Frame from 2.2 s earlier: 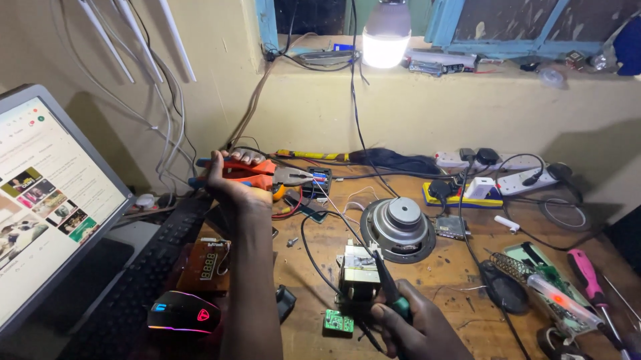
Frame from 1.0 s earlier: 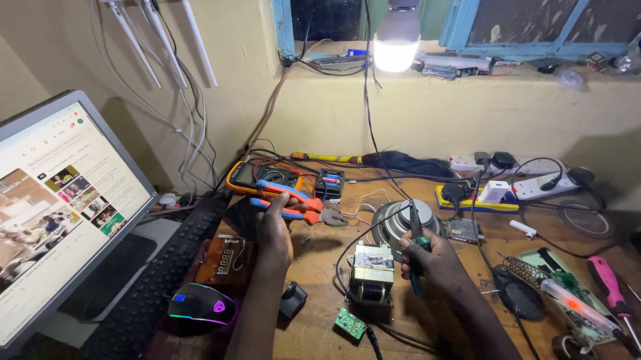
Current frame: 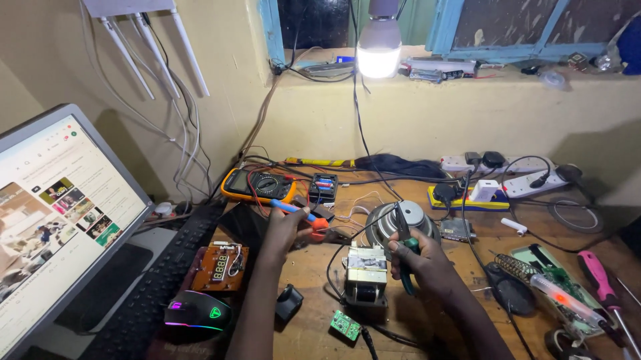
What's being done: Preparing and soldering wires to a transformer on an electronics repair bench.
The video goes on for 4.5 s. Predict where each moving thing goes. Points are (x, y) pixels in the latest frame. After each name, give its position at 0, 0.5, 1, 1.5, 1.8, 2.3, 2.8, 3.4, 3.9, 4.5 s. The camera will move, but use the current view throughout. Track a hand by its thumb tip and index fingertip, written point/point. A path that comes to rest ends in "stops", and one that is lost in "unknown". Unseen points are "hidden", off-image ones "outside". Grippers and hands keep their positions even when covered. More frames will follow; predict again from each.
orange and blue pliers: (309, 221) (329, 219) (305, 214) stops
black smartphone: (243, 224) (243, 224) (258, 239) (216, 235) (110, 233) (97, 288) (93, 273) (94, 271) (100, 280) (100, 280)
black sheathed cable: (332, 261) (331, 263) (327, 271) (328, 271) (325, 275) (320, 273) (322, 274) (325, 273) (333, 284) (345, 300)
left hand: (307, 207)/(300, 203) (316, 210)/(315, 199) (255, 210)/(222, 204) (215, 194)/(204, 194) (114, 221)/(104, 227) (134, 291)/(108, 288) (114, 298)/(93, 297) (98, 288)/(78, 297) (121, 251)/(109, 260) (391, 210)/(390, 213)

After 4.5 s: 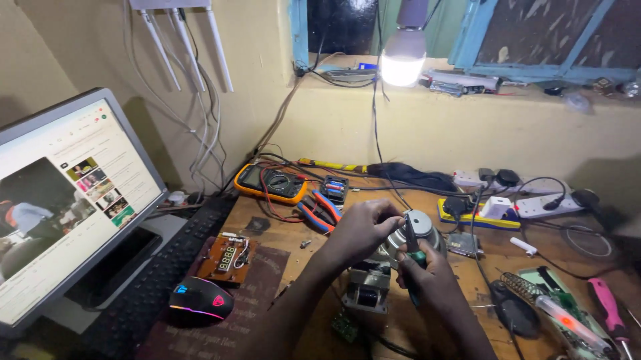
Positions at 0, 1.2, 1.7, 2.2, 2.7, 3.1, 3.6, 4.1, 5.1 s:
green-handled long-nose pliers: (414, 255) (425, 245) (405, 270) (393, 252) (400, 283) (409, 303) stops
black sheathed cable: (346, 305) (326, 274) (326, 275) (328, 289) (323, 297) (321, 290) (321, 291) (334, 287) (334, 290)
thin blue wire: hidden hidden (361, 260) (363, 244) (359, 236) (348, 234) (334, 231) hidden hidden
left hand: (399, 219)/(398, 222) (397, 244)/(399, 244) (337, 202)/(337, 205) (346, 210)/(343, 207) (340, 208)/(345, 198) (326, 206)/(326, 208) (320, 191)/(323, 194) (313, 187)/(312, 191) (294, 207)/(258, 180)
right hand: (400, 256)/(399, 253) (403, 248)/(407, 252) (378, 281)/(381, 285) (380, 260)/(376, 239) (395, 278)/(400, 259) (327, 245)/(324, 244) (315, 233)/(314, 225) (337, 218)/(330, 220) (392, 227)/(433, 190)

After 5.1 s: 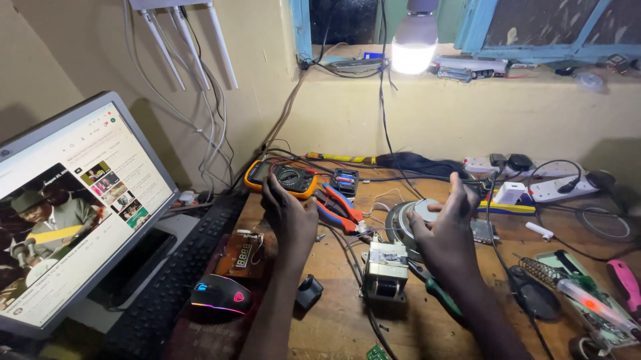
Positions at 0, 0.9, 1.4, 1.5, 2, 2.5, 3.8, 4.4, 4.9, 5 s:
black sheathed cable: (357, 280) (365, 296) (348, 252) (337, 243) (343, 245) (315, 225) (320, 207) (333, 203) (315, 165) (309, 155)
thin blue wire: hidden hidden hidden hidden hidden (386, 251) (382, 191) (382, 297) (409, 333) (408, 326)
thin brown wire: hidden hidden hidden hidden hidden (370, 242) (372, 237) (391, 299) (363, 235) (363, 228)
left hand: (309, 200)/(273, 174) (360, 241)/(355, 231) (332, 205)/(329, 208) (325, 196)/(340, 203) (305, 160)/(316, 160) (247, 166)/(245, 169) (323, 169)/(334, 189) (341, 166)/(348, 190) (297, 140)/(306, 158) (291, 136)/(300, 153)
right hand: (412, 215)/(452, 176) (364, 238)/(373, 235) (357, 196)/(355, 199) (355, 196)/(352, 197) (356, 213)/(349, 218) (442, 280)/(438, 297) (356, 198)/(340, 205) (354, 211)/(348, 222) (391, 269)/(384, 272) (400, 275)/(394, 280)

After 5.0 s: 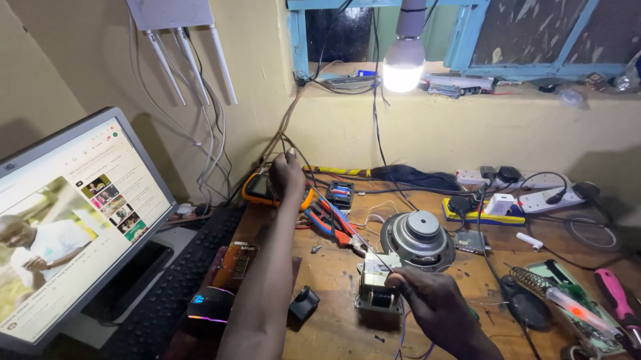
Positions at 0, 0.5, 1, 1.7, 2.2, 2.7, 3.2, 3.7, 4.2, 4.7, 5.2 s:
green-handled long-nose pliers: (454, 306) (454, 306) (454, 306) (454, 306) (454, 306) (439, 274) (414, 227) (396, 230) (393, 230) (418, 239) (443, 323)
black sheathed cable: (306, 168) (285, 148) (323, 186) (328, 163) (317, 156) (282, 182) (280, 246) stops
thin blue wire: (403, 335) (389, 274) (406, 303) (404, 305) (405, 324) (417, 305) (432, 299) (373, 250) (419, 311) (397, 283) (432, 283)
thin brown wire: (359, 238) (363, 245) (385, 231) (353, 226) (417, 351) (403, 293) (452, 316) (445, 327) (440, 318) (437, 315) (442, 293)
left hand: (288, 150)/(297, 166) (288, 150)/(293, 160) (336, 201)/(325, 201) (329, 189)/(333, 188) (332, 209)/(349, 191) (334, 182)/(347, 186) (360, 203)/(363, 189) (373, 205)/(375, 202) (380, 212)/(373, 198) (368, 207)/(370, 197) (375, 215)/(379, 207)
right hand: (394, 283)/(388, 288) (415, 312)/(419, 317) (416, 244)/(406, 242) (369, 233)/(362, 239) (447, 271)/(440, 268) (443, 279)/(437, 284) (412, 246)/(406, 242) (386, 245)/(384, 240) (384, 246)/(381, 242) (408, 253)/(410, 252) (449, 334)/(436, 315)

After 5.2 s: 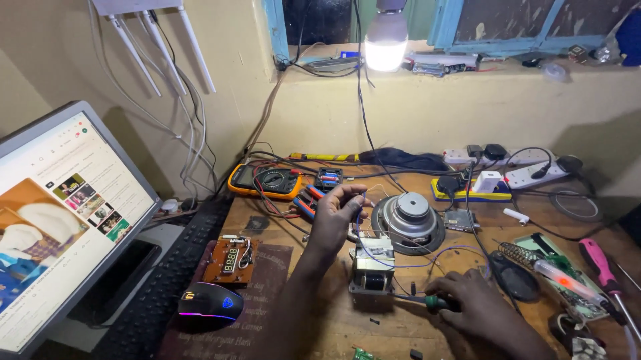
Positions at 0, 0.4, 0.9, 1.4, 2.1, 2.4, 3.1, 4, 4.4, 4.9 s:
thin blue wire: (421, 263) (283, 288) stops
thin brown wire: (431, 272) (405, 269) (419, 284) (400, 219) (388, 237) (378, 235) (411, 325) (402, 321) (397, 319) (396, 318)
soldering iron with clear glowing handle: (563, 280) (563, 280) (563, 280) (563, 280) (563, 280) (563, 280) (563, 280) outside (473, 296) (465, 307)
left hand: (361, 198)/(365, 190) (361, 193)/(365, 186) (356, 206)/(353, 184) (375, 208)/(380, 211) (372, 254)/(367, 251) (369, 266)/(372, 235) (383, 247)/(389, 234) (376, 245)/(385, 233) (370, 250)/(379, 233) (368, 249)/(376, 234)
right hand: (439, 311)/(426, 293) (381, 220)/(383, 225) (415, 194)/(405, 192) (405, 230)/(401, 224) (398, 237)/(394, 231) (392, 240)/(389, 231) (535, 280)/(540, 288) (635, 321)/(640, 333) (462, 286)/(468, 283) (448, 297)/(456, 295)

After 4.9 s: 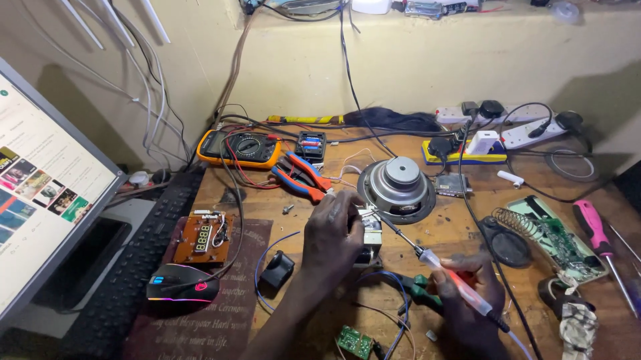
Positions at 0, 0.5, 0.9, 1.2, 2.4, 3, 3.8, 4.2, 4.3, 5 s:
thin blue wire: (257, 268) (257, 268) (257, 268) (257, 268) (257, 268) (257, 268) (257, 268) (257, 268) (257, 268) (392, 279)
thin brown wire: (381, 311) (375, 314) (377, 316) (375, 316) (379, 320) (351, 299) stops
soldering iron with clear glowing handle: (456, 282) (446, 287) (449, 287) (457, 288) (445, 288) (437, 263) (418, 270) (425, 274) (418, 272) (422, 255)
left hand: (352, 223)/(361, 207) (354, 224)/(357, 211) (353, 224)/(357, 211) (352, 224)/(354, 214) (357, 218)/(359, 201) (314, 203)/(314, 201) (302, 195)/(302, 192) (309, 198)/(310, 196) (310, 198)/(309, 198) (381, 263)/(391, 264)
right hand: (438, 273)/(446, 270) (431, 277)/(436, 274) (433, 280)/(439, 277) (442, 280)/(449, 276) (433, 284)/(434, 280) (416, 270)/(421, 253) (405, 285)/(405, 262) (400, 276)/(413, 262) (390, 278)/(404, 262) (403, 276)/(413, 243)

